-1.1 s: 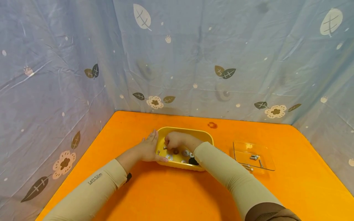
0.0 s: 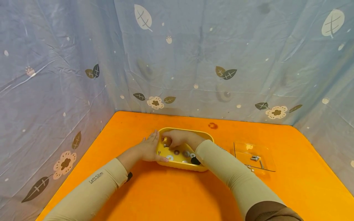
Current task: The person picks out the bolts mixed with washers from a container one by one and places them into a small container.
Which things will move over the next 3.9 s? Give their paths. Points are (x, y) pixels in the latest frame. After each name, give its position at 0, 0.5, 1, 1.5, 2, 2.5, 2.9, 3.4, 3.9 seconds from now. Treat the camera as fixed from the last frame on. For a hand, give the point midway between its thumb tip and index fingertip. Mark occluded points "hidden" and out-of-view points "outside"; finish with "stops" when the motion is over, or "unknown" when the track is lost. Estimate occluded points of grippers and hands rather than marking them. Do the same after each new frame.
silver metal bolt: (165, 145) (165, 144) (164, 144) (166, 144) (166, 144) (168, 145) (173, 137) (187, 128) (211, 128)
right hand: (166, 146) (165, 145) (166, 147) (167, 149) (168, 148) (170, 146) (174, 140) (187, 131) (212, 130)

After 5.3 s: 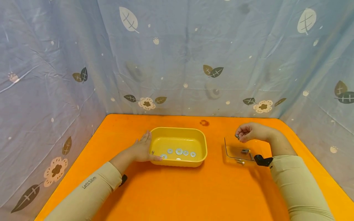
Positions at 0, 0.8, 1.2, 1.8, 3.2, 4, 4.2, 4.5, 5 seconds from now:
silver metal bolt: (237, 136) (236, 141) (230, 155) stops
right hand: (240, 139) (239, 141) (239, 139) (232, 129) (166, 135) (158, 150) (156, 151) (156, 153) (157, 156)

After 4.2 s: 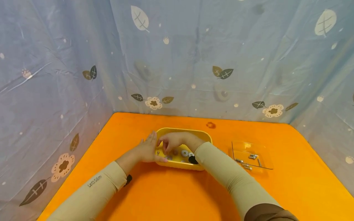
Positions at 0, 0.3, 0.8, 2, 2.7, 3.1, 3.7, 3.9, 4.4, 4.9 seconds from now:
small metal bolt: (158, 153) (158, 153) (158, 153) (165, 148) (158, 149) (162, 150) hidden hidden hidden hidden

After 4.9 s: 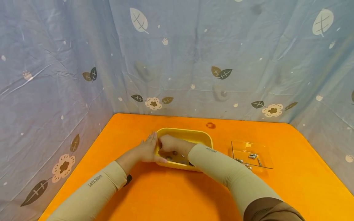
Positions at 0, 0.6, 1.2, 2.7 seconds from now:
right hand: (160, 153) (161, 159) (172, 158) (247, 148)

